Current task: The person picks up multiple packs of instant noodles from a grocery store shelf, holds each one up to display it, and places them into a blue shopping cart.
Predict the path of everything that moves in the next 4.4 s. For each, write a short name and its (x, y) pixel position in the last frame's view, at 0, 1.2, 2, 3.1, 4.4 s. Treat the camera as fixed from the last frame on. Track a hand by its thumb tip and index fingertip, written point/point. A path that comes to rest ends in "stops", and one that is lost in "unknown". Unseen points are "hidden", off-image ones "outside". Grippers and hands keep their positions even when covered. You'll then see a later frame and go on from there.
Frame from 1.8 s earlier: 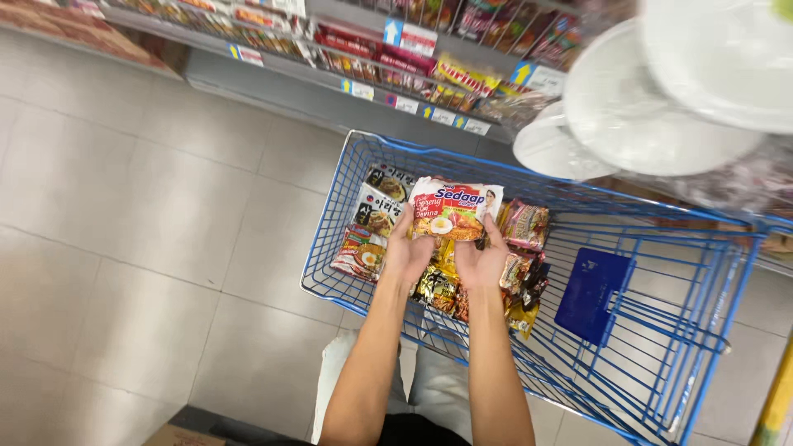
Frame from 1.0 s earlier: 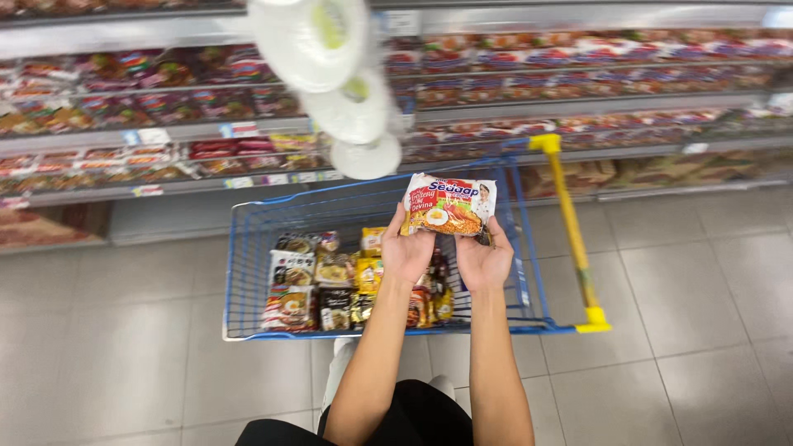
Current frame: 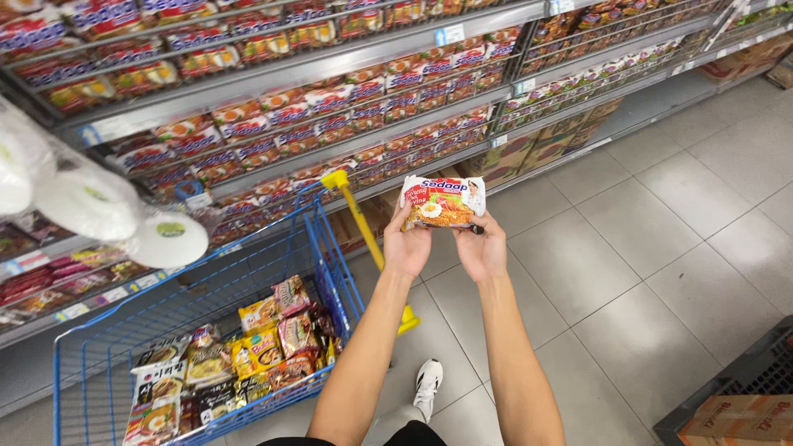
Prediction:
white and red Sedaap noodle pack with a portrait: (442, 202) (495, 48) outside outside outside
left hand: (410, 199)/(407, 187) (503, 60)/(468, 49) outside outside outside
right hand: (471, 212)/(472, 194) (512, 65)/(517, 43) outside outside outside

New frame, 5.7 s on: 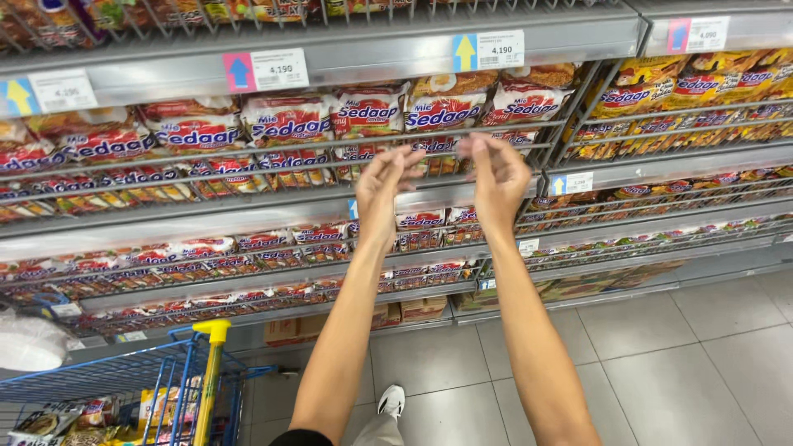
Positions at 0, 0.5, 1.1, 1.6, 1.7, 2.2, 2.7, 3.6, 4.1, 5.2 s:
left hand: (405, 155)/(405, 146) (355, 234)/(384, 215) (210, 343)/(244, 306) outside outside outside outside outside (36, 430)/(50, 427) (97, 422)/(96, 409)
right hand: (480, 140)/(479, 132) (459, 210)/(429, 204) (316, 272)/(287, 280) (105, 410)/(84, 423) (69, 439)/outside outside outside outside (55, 412)/(68, 418) (98, 412)/(109, 403)

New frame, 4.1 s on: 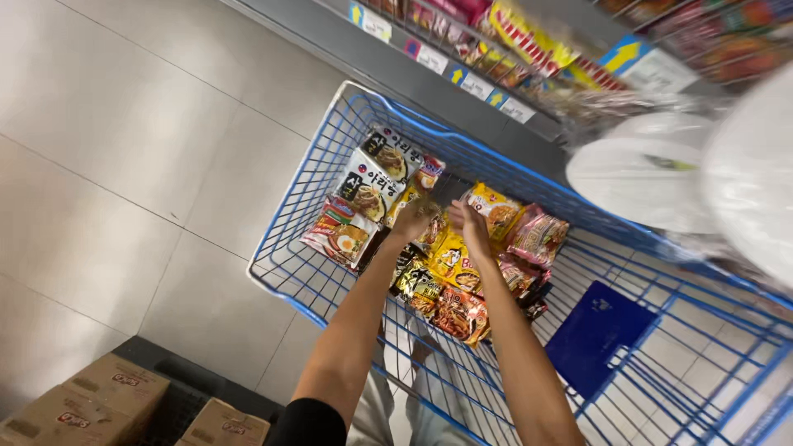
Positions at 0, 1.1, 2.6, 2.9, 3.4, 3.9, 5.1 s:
Mie Sedaap noodle pack with egg picture: (429, 170) (442, 174) (485, 279) (549, 367) outside outside outside
left hand: (442, 209)/(434, 199) (437, 196)/(428, 171) (454, 290)/(449, 253) (509, 374)/(521, 340) outside outside outside
right hand: (466, 199)/(453, 201) (440, 184)/(448, 177) (508, 301)/(518, 278) (589, 397)/(599, 378) outside outside outside

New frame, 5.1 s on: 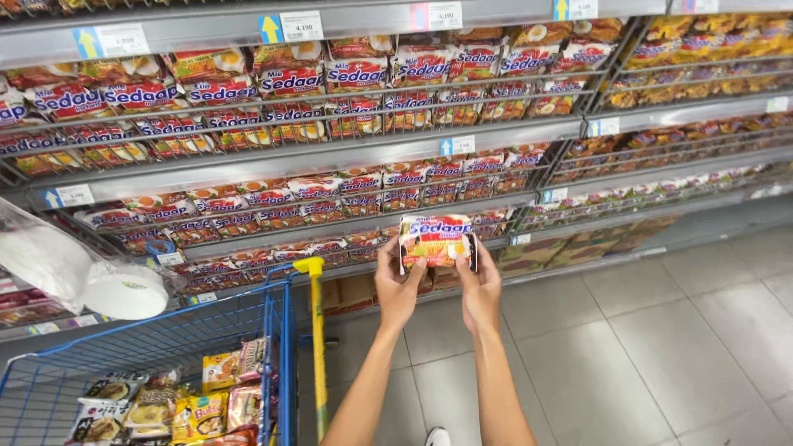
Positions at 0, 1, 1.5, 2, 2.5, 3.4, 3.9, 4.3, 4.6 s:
Mie Sedaap noodle pack with egg picture: (436, 242) (463, 84) (450, 50) (443, 59) (442, 69) (440, 59) hidden hidden hidden
left hand: (426, 261)/(407, 239) (448, 107)/(422, 87) (434, 59)/(414, 44) (422, 43)/(420, 32) (416, 56)/(421, 51) (420, 119)/(439, 107) (284, 262)/(287, 244) outside/(58, 433) outside
right hand: (456, 259)/(471, 239) (476, 111)/(494, 79) (464, 65)/(480, 42) (456, 47)/(459, 43) (448, 48)/(451, 37) (460, 96)/(453, 87) (336, 203)/(314, 226) (139, 337)/(119, 375) outside

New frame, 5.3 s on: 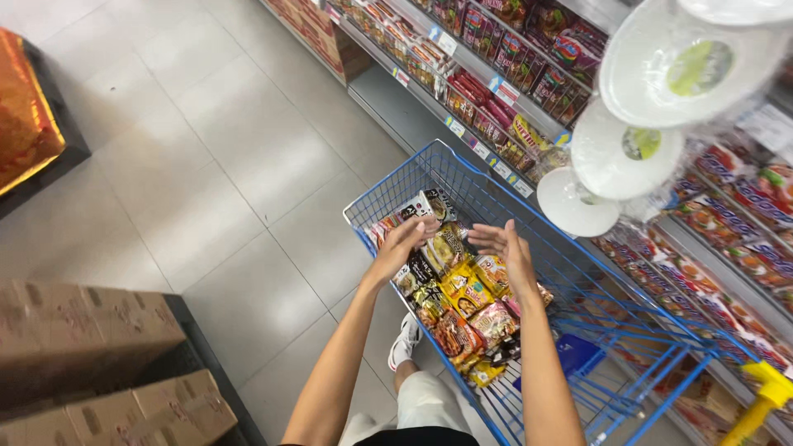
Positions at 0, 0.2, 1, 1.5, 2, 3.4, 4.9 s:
Mie Sedaap noodle pack with egg picture: hidden hidden hidden (441, 152) (441, 152) (446, 161) (527, 154)
white and black Korean Arirang noodle pack: (436, 206) (436, 206) (443, 202) (438, 211) (420, 225) (430, 211) (430, 211)
left hand: (423, 221)/(437, 216) (435, 195)/(444, 197) (441, 196)/(439, 189) (439, 206)/(434, 192) (425, 225)/(408, 217) (435, 193)/(434, 180) (491, 168)/(510, 162)
right hand: (513, 220)/(472, 227) (503, 204)/(474, 213) (462, 202)/(455, 216) (452, 207)/(446, 217) (435, 215)/(432, 229) (448, 207)/(454, 207) (575, 243)/(560, 206)

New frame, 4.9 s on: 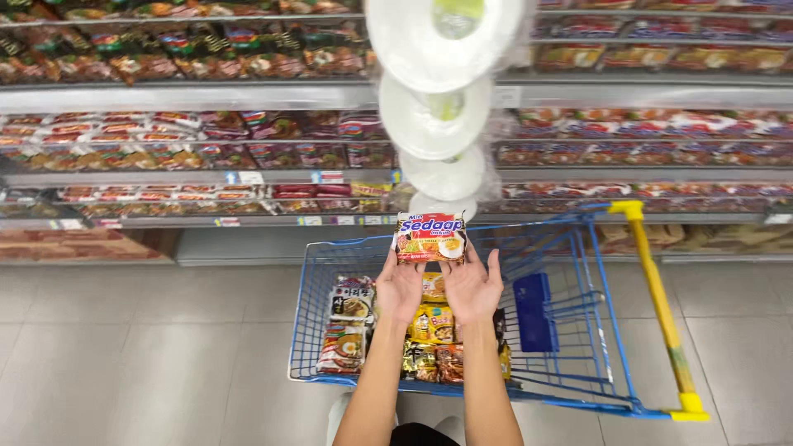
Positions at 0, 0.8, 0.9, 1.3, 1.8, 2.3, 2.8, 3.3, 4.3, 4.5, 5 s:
Mie Sedaap noodle pack with egg picture: (430, 237) outside outside outside outside outside outside outside outside outside outside
left hand: (395, 250)/(401, 232) (680, 353)/(689, 333) (701, 357)/(713, 341) outside outside outside outside outside outside outside outside
right hand: (496, 250)/(463, 235) outside outside outside outside outside outside outside outside outside outside

